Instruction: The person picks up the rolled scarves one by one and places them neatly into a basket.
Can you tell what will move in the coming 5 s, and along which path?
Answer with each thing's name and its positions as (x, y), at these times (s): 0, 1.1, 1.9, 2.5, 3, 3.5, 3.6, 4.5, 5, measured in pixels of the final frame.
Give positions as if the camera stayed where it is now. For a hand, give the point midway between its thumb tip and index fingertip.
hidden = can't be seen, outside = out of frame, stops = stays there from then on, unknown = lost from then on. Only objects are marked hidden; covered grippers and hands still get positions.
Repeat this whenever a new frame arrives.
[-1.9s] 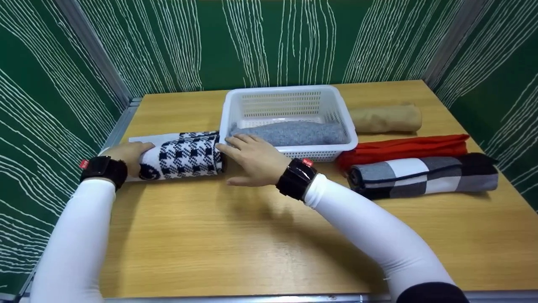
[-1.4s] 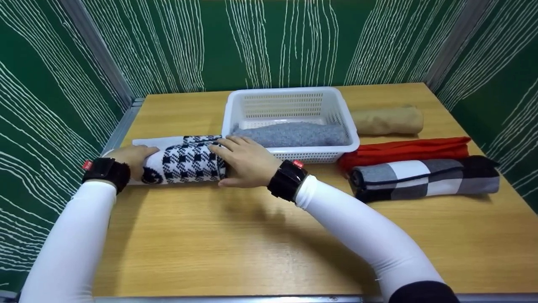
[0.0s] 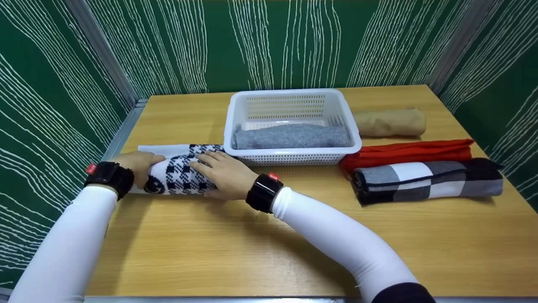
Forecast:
black and white houndstooth scarf with smiley faces: (175, 171) (176, 172) (177, 178) (176, 180) (175, 180) (174, 181) (174, 180) (170, 163) (170, 158)
left hand: (166, 175) (168, 177) (165, 185) (163, 184) (161, 183) (162, 181) (162, 179) (158, 158) (161, 155)
right hand: (208, 178) (217, 178) (219, 180) (216, 179) (216, 181) (217, 180) (217, 179) (218, 167) (222, 162)

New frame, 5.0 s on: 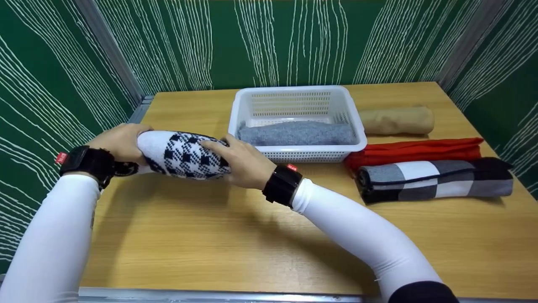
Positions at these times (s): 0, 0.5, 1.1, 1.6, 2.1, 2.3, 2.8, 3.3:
black and white houndstooth scarf with smiley faces: (175, 154) (181, 146) (193, 132) (208, 126) (223, 122) (230, 119) (246, 116) (259, 110)
left hand: (165, 151) (169, 141) (173, 130) (188, 127) (201, 123) (207, 122) (221, 118) (232, 108)
right hand: (226, 159) (231, 152) (247, 134) (263, 126) (279, 119) (286, 117) (302, 111) (315, 105)

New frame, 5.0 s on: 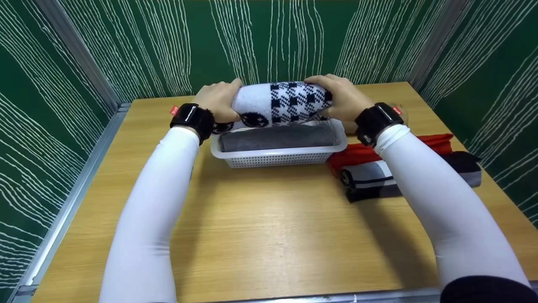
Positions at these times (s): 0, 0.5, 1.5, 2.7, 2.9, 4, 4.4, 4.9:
left hand: (250, 103) (254, 105) (260, 111) (256, 107) (255, 108) (253, 109) (255, 110) (259, 110)
right hand: (324, 98) (325, 99) (324, 107) (322, 107) (321, 105) (322, 110) (321, 112) (318, 105)

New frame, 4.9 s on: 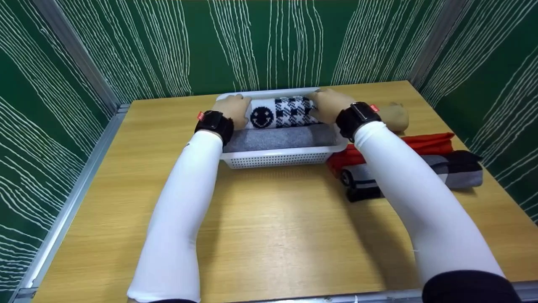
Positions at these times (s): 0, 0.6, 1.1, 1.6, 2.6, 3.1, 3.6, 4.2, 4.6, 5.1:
left hand: (258, 109) (272, 100) (281, 102) (289, 108) (313, 124) (323, 134) (333, 143) (347, 152) (356, 158) (360, 166)
right hand: (318, 104) (326, 102) (329, 101) (332, 104) (348, 113) (355, 120) (366, 127) (378, 133) (386, 137) (401, 146)

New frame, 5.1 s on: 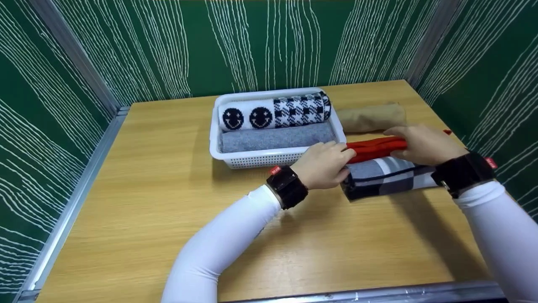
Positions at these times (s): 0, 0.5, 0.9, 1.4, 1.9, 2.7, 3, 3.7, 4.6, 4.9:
left hand: (359, 163) (366, 170) (374, 173) (377, 175) (376, 176) (377, 174) (378, 175) (374, 176) (369, 175) (368, 173)
right hand: (398, 143) (412, 152) (425, 159) (425, 166) stops

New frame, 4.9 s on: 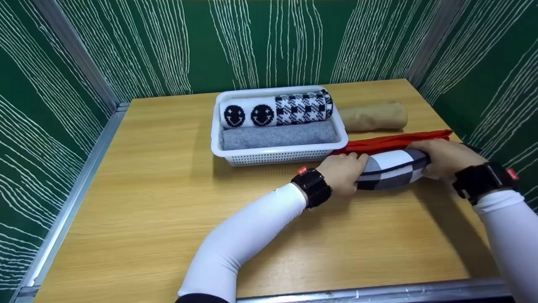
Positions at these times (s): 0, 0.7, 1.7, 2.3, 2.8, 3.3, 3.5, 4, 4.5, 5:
gray, black and white checkered scarf: (403, 167) (398, 163) (388, 155) (384, 152) (379, 149) (373, 145) (370, 144) (361, 140) (347, 138) (336, 137)
left hand: (369, 172) (364, 167) (352, 158) (348, 154) (344, 152) (337, 148) (335, 146) (326, 140) (312, 138) (302, 136)
right hand: (423, 164) (419, 156) (410, 150) (408, 148) (406, 144) (402, 138) (399, 136) (387, 130) (376, 130) (370, 131)

